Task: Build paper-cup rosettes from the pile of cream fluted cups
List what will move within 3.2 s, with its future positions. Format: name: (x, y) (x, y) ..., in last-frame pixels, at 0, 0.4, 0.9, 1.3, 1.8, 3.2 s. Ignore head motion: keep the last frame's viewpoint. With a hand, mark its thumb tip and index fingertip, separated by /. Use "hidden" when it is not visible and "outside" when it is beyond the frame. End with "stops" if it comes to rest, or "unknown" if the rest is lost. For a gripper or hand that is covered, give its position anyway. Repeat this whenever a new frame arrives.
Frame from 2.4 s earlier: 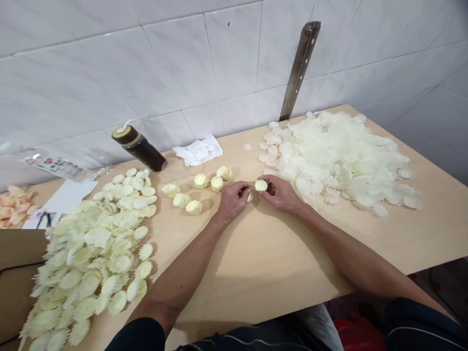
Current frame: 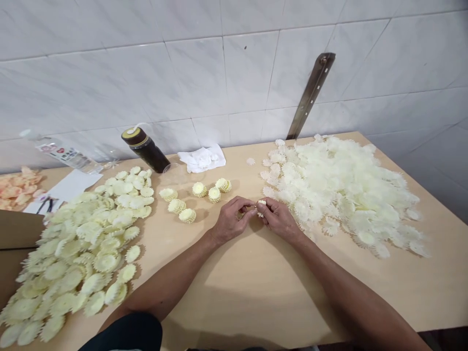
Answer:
left hand: (255, 211)/(256, 205) (252, 211)/(258, 202) (256, 214)/(261, 200) (252, 207)/(252, 202) (258, 214)/(260, 207) (263, 221)/(260, 203)
right hand: (257, 204)/(260, 215) (258, 205)/(257, 199) (258, 201)/(258, 217) (265, 203)/(255, 207) (260, 204)/(260, 214) (264, 201)/(261, 219)

